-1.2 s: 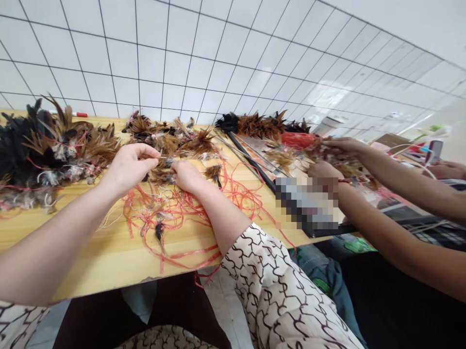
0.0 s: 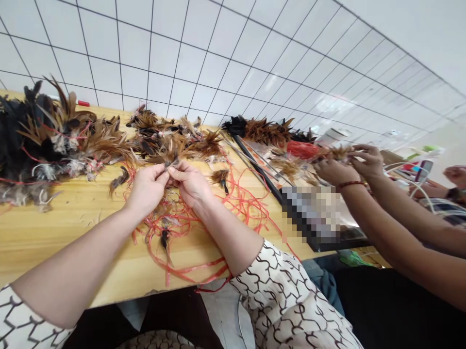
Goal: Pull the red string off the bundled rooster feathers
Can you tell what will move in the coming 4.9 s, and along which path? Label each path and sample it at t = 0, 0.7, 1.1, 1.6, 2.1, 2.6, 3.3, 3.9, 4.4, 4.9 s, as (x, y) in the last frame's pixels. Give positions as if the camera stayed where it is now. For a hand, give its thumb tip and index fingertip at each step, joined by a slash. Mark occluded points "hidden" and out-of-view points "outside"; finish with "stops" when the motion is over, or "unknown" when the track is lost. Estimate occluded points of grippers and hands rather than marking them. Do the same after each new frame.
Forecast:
small bunch of brown feathers: (172, 153) (174, 155) (178, 157) (158, 147) (169, 152) (177, 157) (164, 150) stops
left hand: (172, 173)/(177, 176) (169, 175)/(169, 186) (167, 176)/(167, 187) (152, 164)/(156, 171) (166, 169)/(169, 179) (164, 172)/(163, 183) (151, 164)/(152, 170) (154, 162)/(156, 169) (165, 167)/(164, 172) (162, 166)/(162, 169)
right hand: (161, 168)/(172, 170) (165, 162)/(169, 171) (165, 160)/(173, 168) (186, 148)/(187, 154) (162, 162)/(173, 169) (165, 159)/(173, 171) (183, 154)/(189, 159) (171, 182)/(171, 186) (158, 169)/(167, 172) (169, 173)/(174, 173)

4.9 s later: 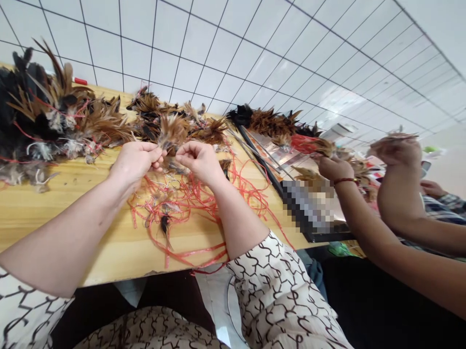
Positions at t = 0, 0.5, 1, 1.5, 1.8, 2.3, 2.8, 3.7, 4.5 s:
small bunch of brown feathers: (170, 134) (168, 133) (164, 130) (171, 137) (170, 137) (176, 137) (172, 133) (188, 139) (164, 132)
left hand: (165, 151)/(165, 154) (160, 150)/(165, 152) (159, 149)/(162, 150) (167, 158)/(172, 159) (171, 162)/(173, 161) (165, 157)/(165, 168) (167, 156)/(169, 163) (172, 157)/(177, 163) (154, 146)/(158, 153)
right hand: (172, 159)/(177, 160) (177, 169)/(173, 166) (179, 153)/(185, 156) (166, 151)/(175, 158) (165, 149)/(176, 155) (178, 144)/(185, 150) (163, 150)/(171, 157) (168, 139)/(177, 156) (170, 171)/(172, 175)

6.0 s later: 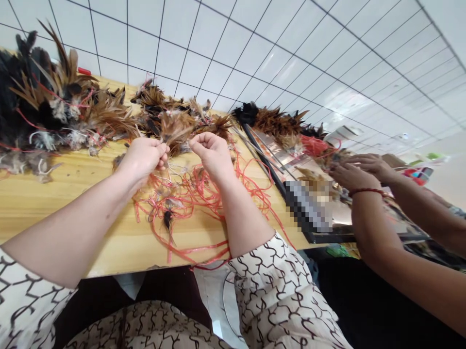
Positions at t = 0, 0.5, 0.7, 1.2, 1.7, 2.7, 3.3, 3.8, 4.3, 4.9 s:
small bunch of brown feathers: (174, 130) (171, 127) (180, 131) (187, 139) (181, 134) (167, 116) (180, 129) (188, 136) (181, 125) (180, 132)
left hand: (166, 149)/(169, 153) (161, 145)/(166, 150) (167, 148)/(168, 158) (172, 155)/(175, 161) (166, 151)/(165, 161) (164, 138)/(168, 142) (169, 148)/(171, 157) (172, 153)/(169, 163) (168, 143)/(168, 151) (169, 151)/(173, 158)
right hand: (187, 142)/(191, 146) (193, 165)/(191, 166) (187, 163)/(186, 164) (173, 162)/(184, 162) (176, 157)/(185, 156) (182, 153)/(188, 152) (174, 169)/(172, 162) (163, 170)/(171, 163) (176, 157)/(178, 155) (178, 153)/(181, 150)

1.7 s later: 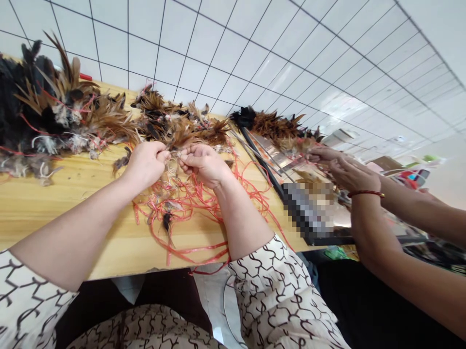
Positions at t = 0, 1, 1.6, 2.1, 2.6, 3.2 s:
small bunch of brown feathers: (180, 138) (166, 121) (179, 133) (187, 140) (179, 129) (179, 136)
left hand: (165, 154)/(165, 164) (163, 141)/(168, 146) (168, 151)/(170, 160) (171, 156)/(168, 166) (167, 146)/(168, 155) (169, 154)/(172, 161)
right hand: (175, 160)/(184, 159) (181, 157)/(187, 155) (173, 172)/(171, 165) (163, 172)/(170, 166) (175, 160)/(177, 158) (177, 156)/(179, 154)

